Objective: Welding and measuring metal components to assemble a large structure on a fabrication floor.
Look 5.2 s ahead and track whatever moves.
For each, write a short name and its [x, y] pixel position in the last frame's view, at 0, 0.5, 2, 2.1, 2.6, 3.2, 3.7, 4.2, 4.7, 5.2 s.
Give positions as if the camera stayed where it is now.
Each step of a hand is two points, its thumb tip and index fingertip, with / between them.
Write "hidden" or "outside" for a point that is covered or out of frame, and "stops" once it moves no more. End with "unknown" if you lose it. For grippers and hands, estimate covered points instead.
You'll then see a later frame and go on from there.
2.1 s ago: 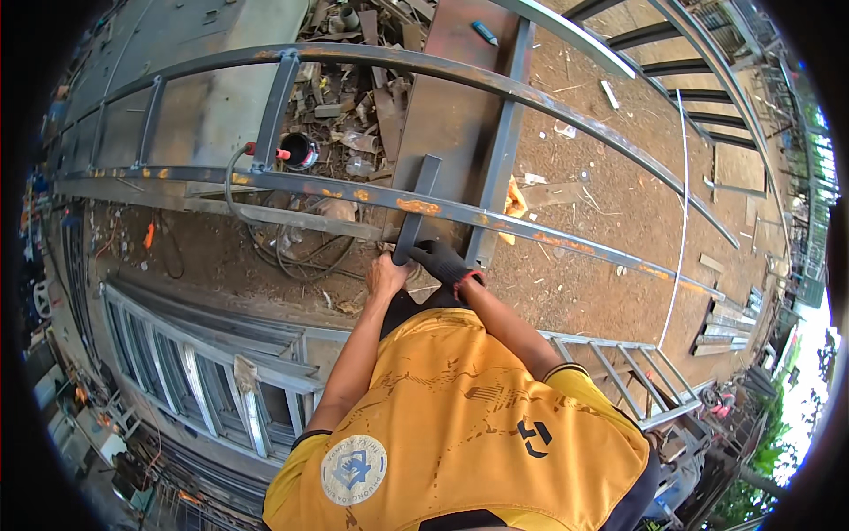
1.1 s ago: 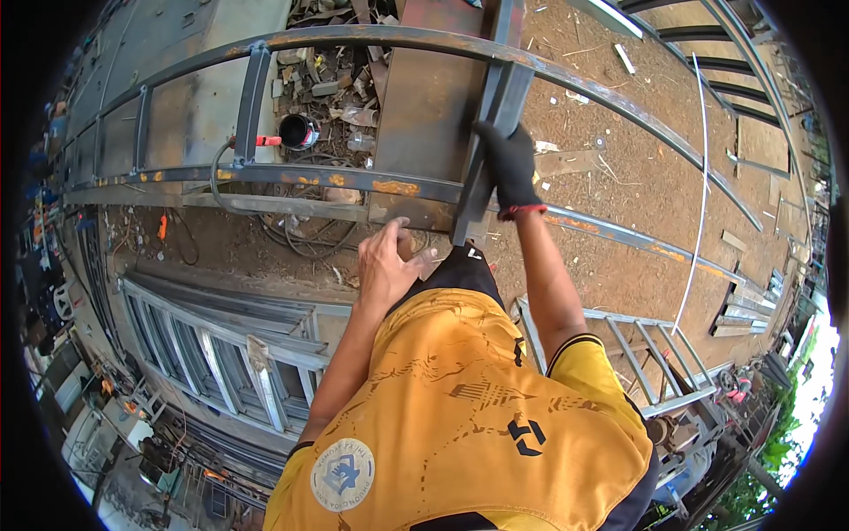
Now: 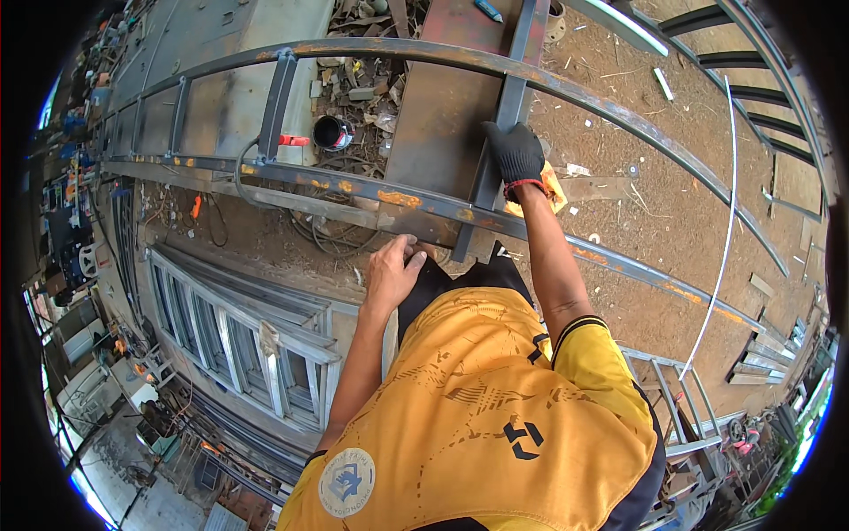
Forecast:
left hand: [420, 255]/[412, 242] [433, 252]/[424, 240] [451, 252]/[443, 241] [450, 253]/[442, 241] [445, 257]/[438, 248] [449, 256]/[442, 244] [453, 252]/[446, 240] [446, 247]/[439, 236] [313, 170]/[307, 166] [283, 138]/[281, 139]
right hand: [488, 124]/[513, 137] [485, 124]/[509, 136] [483, 121]/[508, 133] [483, 121]/[508, 133] [485, 121]/[509, 131] [483, 120]/[508, 131] [483, 121]/[507, 132] [484, 122]/[507, 133] [490, 127]/[512, 143] [493, 138]/[521, 154]

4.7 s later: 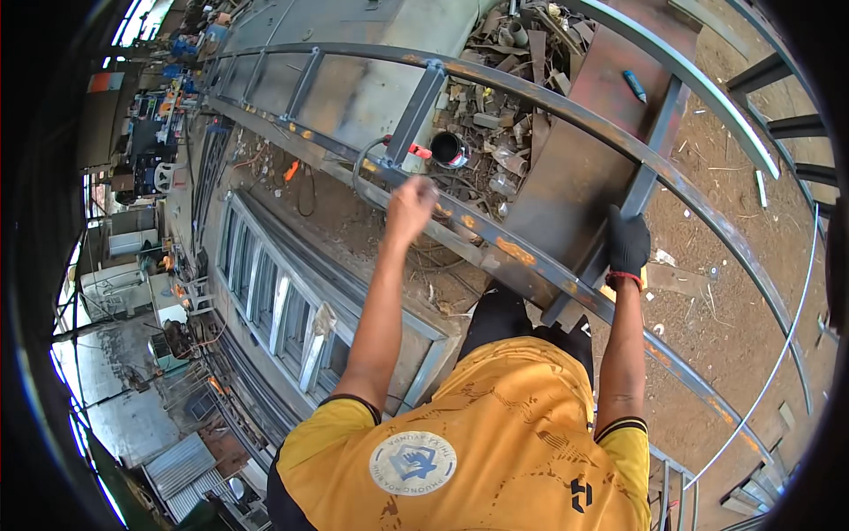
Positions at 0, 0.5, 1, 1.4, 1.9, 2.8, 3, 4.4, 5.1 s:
red welding electrode holder: [418, 150] [404, 154] [397, 111] [322, 99] [287, 68] [565, 175] [569, 180] [577, 180] [577, 176]
left hand: [435, 192]/[429, 186] [401, 144]/[398, 143] [387, 113]/[380, 122] [329, 126]/[326, 134] [295, 101]/[314, 93] [546, 214]/[538, 196] [546, 216]/[536, 198] [551, 213]/[543, 193] [552, 211]/[545, 193]

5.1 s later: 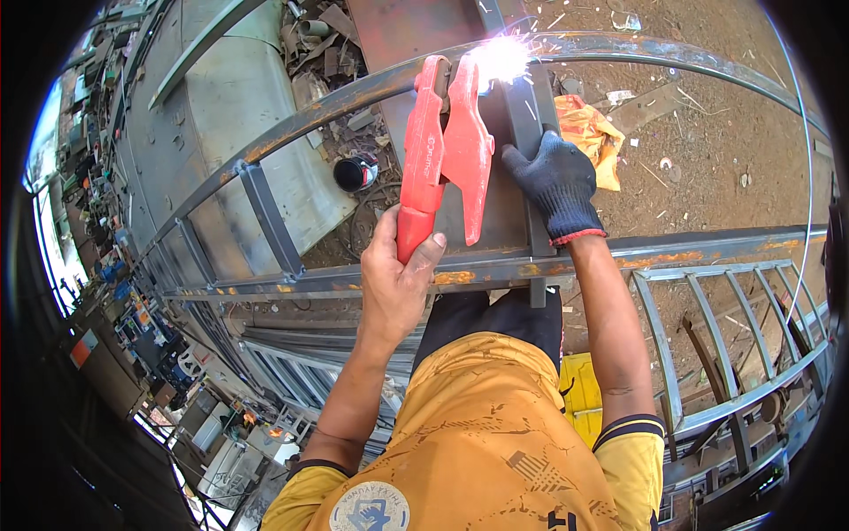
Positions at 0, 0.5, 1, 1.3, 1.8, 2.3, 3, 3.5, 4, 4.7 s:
short gray square steel tube: [531, 157] [531, 158] [532, 158] [532, 158] [535, 163] [534, 161] [532, 164] [531, 166] [527, 157] [531, 178]
red welding electrode holder: [438, 159] [428, 162] [398, 177] [387, 205] [348, 254] [322, 287] [334, 336] [476, 379] [517, 388] [567, 343]
left hand: [437, 237]/[419, 214] [432, 242]/[414, 216] [412, 253]/[398, 229] [405, 280]/[393, 257] [373, 321]/[363, 299] [351, 340]/[343, 322] [375, 373]/[366, 361] [522, 398]/[510, 394] [563, 398]/[553, 400] [605, 374]/[586, 369]
right hand: [506, 150]/[547, 145] [507, 151]/[546, 148] [505, 149]/[545, 144] [506, 144]/[546, 140] [512, 141]/[544, 137] [510, 135]/[545, 130] [506, 139]/[539, 126] [498, 136]/[531, 124] [491, 126]/[520, 120] [624, 13]/[641, 24]

